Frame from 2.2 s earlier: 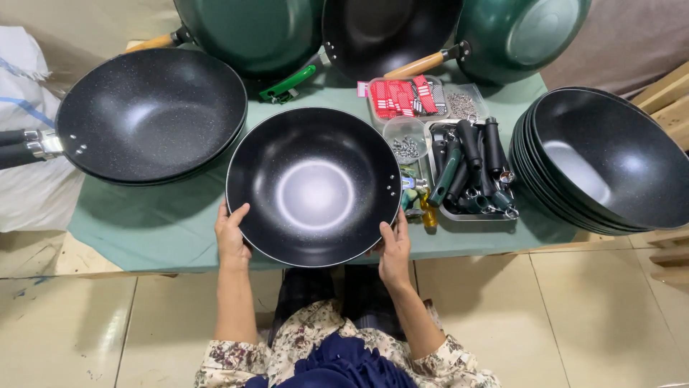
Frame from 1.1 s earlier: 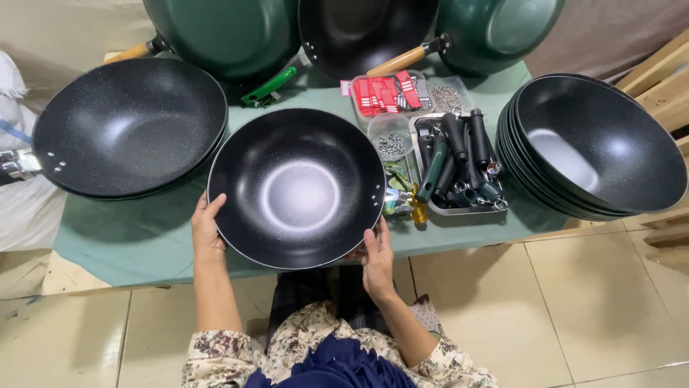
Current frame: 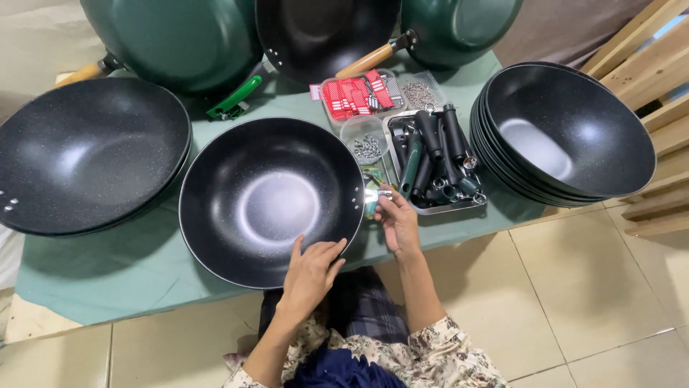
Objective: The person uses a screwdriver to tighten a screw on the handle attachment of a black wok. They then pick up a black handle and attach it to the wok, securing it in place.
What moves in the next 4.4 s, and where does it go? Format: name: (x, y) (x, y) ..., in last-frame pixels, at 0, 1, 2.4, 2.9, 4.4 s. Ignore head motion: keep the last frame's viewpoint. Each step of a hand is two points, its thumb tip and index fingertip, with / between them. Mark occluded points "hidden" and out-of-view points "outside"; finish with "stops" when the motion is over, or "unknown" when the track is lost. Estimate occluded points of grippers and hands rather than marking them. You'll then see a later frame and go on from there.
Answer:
black handle grip: (428, 134) (428, 134) (446, 155) (448, 211) (437, 222)
left hand: (345, 261)/(346, 242) (343, 264)/(343, 241) (452, 160)/(448, 149) (446, 210)/(441, 199) (383, 207)/(395, 208)
right hand: (381, 197)/(382, 186) (391, 206)/(391, 187) (457, 162)/(468, 147) (483, 224)/(484, 208) (471, 226)/(461, 215)

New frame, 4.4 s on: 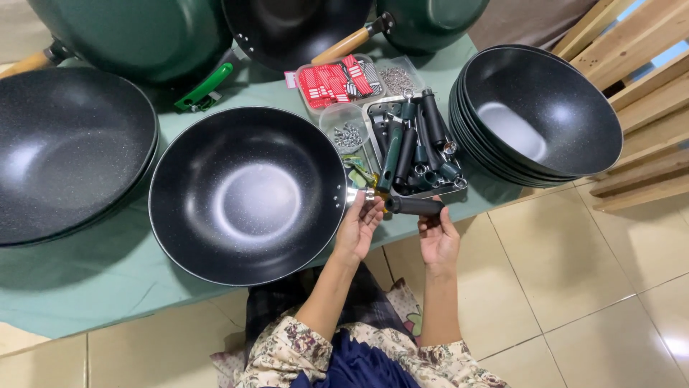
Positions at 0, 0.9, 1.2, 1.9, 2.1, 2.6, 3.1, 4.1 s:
black handle grip: (415, 206) (413, 197) (413, 197) (413, 197) (415, 198) (410, 196) (405, 195) (393, 193)
right hand: (447, 208)/(437, 198) (449, 197)/(445, 188) (449, 196)/(446, 187) (450, 197)/(452, 188) (449, 200)/(454, 190) (446, 196)/(445, 187) (442, 193)/(437, 187) (428, 188)/(426, 184)

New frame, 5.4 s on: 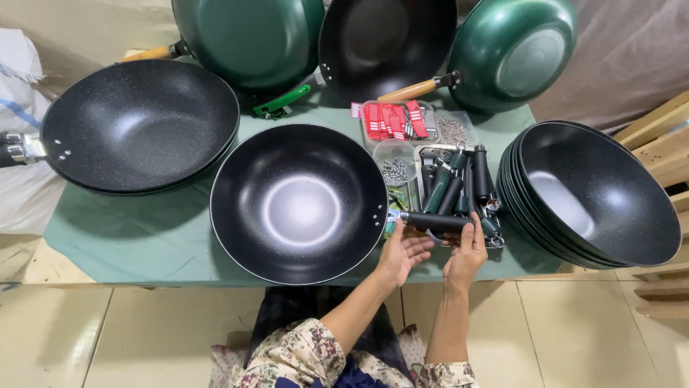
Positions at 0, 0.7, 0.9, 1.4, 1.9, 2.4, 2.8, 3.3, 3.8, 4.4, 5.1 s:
green end cap with ring bolt: (489, 227) (489, 227) (489, 227) (486, 226) (484, 225) (503, 227) (529, 255) (525, 259) (514, 248) (490, 231) (484, 231)
left hand: (398, 219)/(419, 228) (429, 229)/(432, 204) (429, 226)/(430, 207) (428, 228)/(429, 208) (429, 227)/(429, 208) (429, 228)/(429, 208) (429, 227)/(429, 208) (429, 230)/(430, 210) stops
right hand: (472, 224)/(478, 213) (474, 221)/(473, 221) (479, 222)/(473, 221) (484, 224)/(492, 218) (477, 231)/(493, 219) (516, 232)/(518, 229) (557, 270)/(546, 261) (557, 270)/(546, 266) (550, 252)/(533, 246) (522, 222)/(508, 221) (510, 222)/(496, 219)

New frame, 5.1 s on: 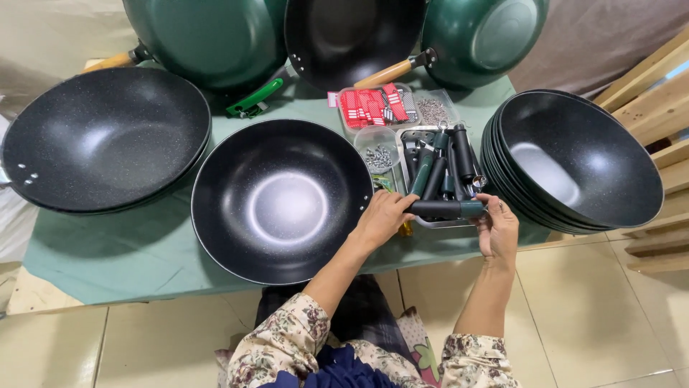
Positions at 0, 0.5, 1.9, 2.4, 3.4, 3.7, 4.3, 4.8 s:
black handle grip: (432, 209) (434, 208) (423, 206) (421, 207) stops
left hand: (416, 218)/(416, 198) (418, 216)/(418, 194) (454, 199)/(454, 194) (451, 200)/(452, 196) (449, 200)/(452, 196) stops
right hand: (496, 197)/(482, 195) (483, 205)/(481, 198) (481, 205)/(479, 193) (490, 208)/(490, 189) (494, 207)/(501, 196) (495, 208)/(497, 192) (498, 207)/(495, 193) (493, 200)/(493, 191)

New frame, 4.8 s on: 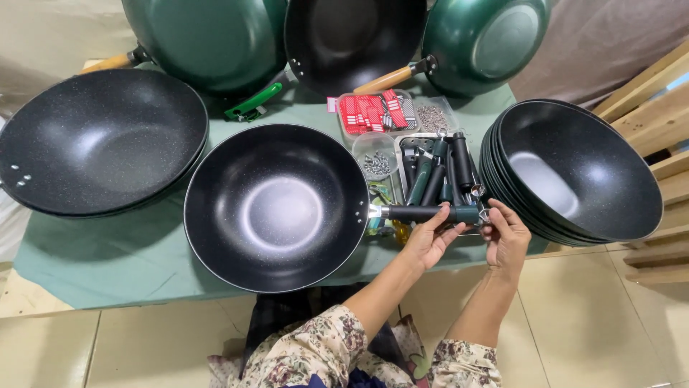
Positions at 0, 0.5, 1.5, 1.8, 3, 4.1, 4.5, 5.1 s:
left hand: (447, 207)/(449, 203) (446, 207)/(449, 203) (393, 205)/(395, 205) (385, 202)/(387, 198) (375, 203)/(382, 194) stops
right hand: (495, 209)/(495, 200) (490, 208)/(489, 202) (490, 215)/(486, 204) (489, 213)/(485, 205) (489, 209)/(484, 199) (485, 211)/(483, 201) (477, 200)/(478, 197) (485, 216)/(488, 202)

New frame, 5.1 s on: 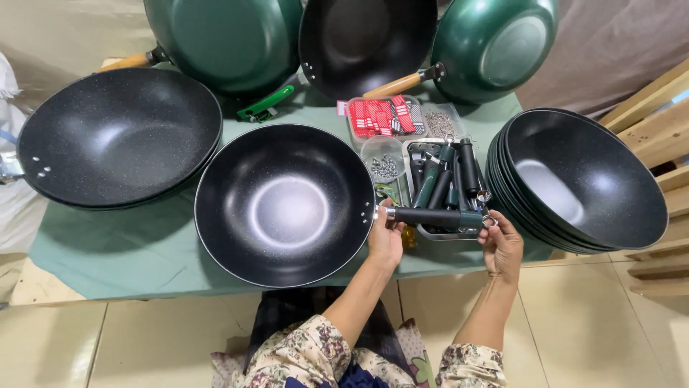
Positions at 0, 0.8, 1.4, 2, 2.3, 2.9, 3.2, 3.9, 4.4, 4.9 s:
green end cap with ring bolt: (472, 220) (471, 216) (472, 213) (471, 212) (472, 207) stops
right hand: (490, 224)/(493, 211) (497, 209)/(487, 201) (494, 213)/(484, 209) (491, 218)/(493, 200) (495, 214)/(493, 198) (491, 198)/(492, 202) (484, 197)/(483, 193) (490, 206)/(483, 203) (485, 197)/(483, 192) (490, 209)/(483, 199)

